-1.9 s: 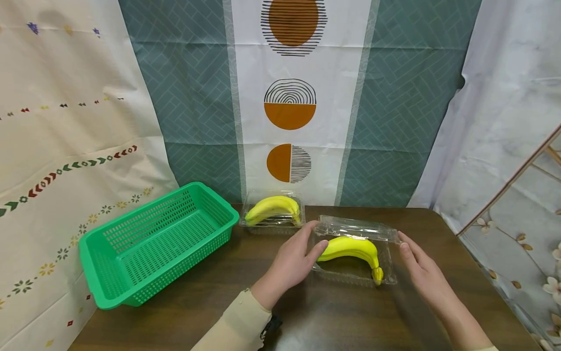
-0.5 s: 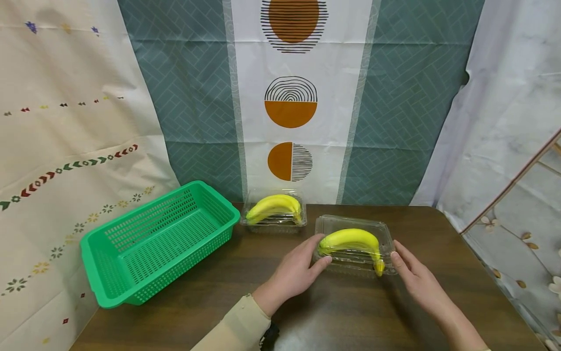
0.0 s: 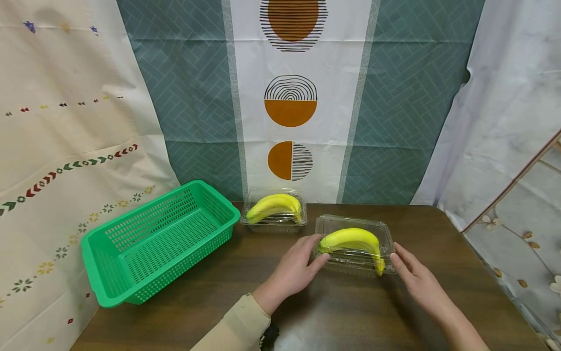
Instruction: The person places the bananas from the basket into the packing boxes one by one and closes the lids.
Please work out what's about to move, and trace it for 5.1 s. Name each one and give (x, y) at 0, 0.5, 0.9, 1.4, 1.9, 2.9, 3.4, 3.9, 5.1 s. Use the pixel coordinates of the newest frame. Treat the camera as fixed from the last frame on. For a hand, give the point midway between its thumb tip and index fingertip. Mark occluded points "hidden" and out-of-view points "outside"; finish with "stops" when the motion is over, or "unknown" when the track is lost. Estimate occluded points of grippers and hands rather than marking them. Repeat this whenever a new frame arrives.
left hand: (322, 245) (316, 247) (314, 249) (313, 253) (312, 259) stops
right hand: (391, 248) (392, 251) (391, 255) (391, 260) (392, 260) (389, 264) stops

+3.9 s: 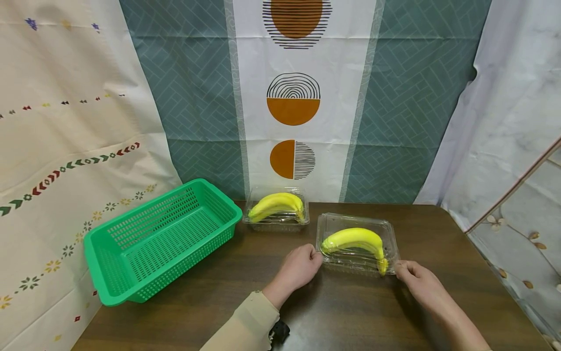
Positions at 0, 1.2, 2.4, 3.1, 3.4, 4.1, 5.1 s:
left hand: (312, 262) (312, 262) (313, 262) (321, 251) (330, 259) (340, 271) (341, 266)
right hand: (393, 270) (392, 266) (394, 261) (389, 255) (380, 262) (373, 273) (373, 269)

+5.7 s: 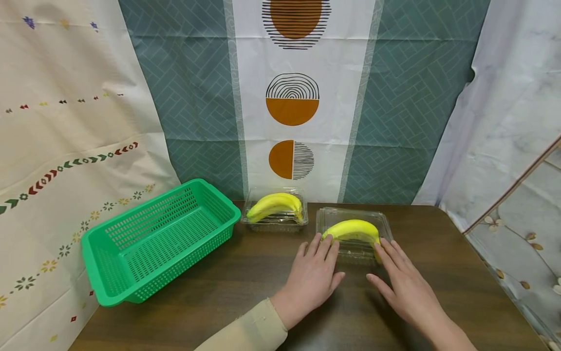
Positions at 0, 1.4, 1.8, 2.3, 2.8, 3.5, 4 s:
clear plastic clamshell box with banana: (352, 235) (348, 225) (346, 222) (345, 220) (344, 217) (343, 215) hidden
left hand: (339, 258) (334, 242) (333, 239) unknown

